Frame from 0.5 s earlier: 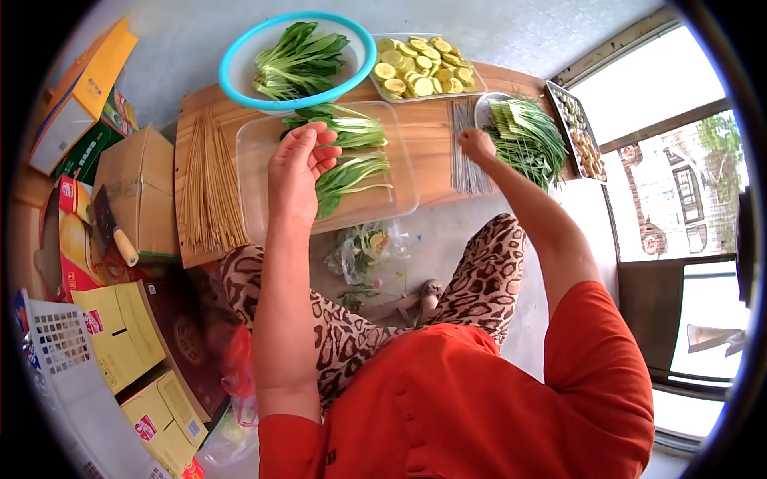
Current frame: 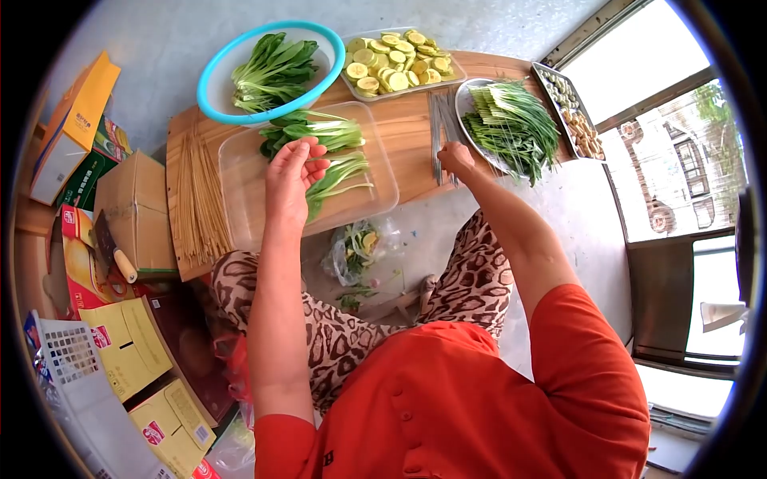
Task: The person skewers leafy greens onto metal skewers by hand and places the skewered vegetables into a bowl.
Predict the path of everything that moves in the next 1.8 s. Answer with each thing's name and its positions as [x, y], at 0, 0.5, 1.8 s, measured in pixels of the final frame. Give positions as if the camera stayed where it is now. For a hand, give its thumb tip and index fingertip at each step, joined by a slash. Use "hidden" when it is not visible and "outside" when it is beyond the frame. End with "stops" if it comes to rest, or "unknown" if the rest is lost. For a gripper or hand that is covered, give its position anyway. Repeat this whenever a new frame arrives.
thin metal skewer: [439, 153] hidden [430, 177]
left hand: [303, 143]/[313, 142] [327, 146]/[335, 145] [359, 193]/[359, 184]
right hand: [443, 157]/[443, 158] [412, 214]/[413, 221] [420, 123]/[409, 127]

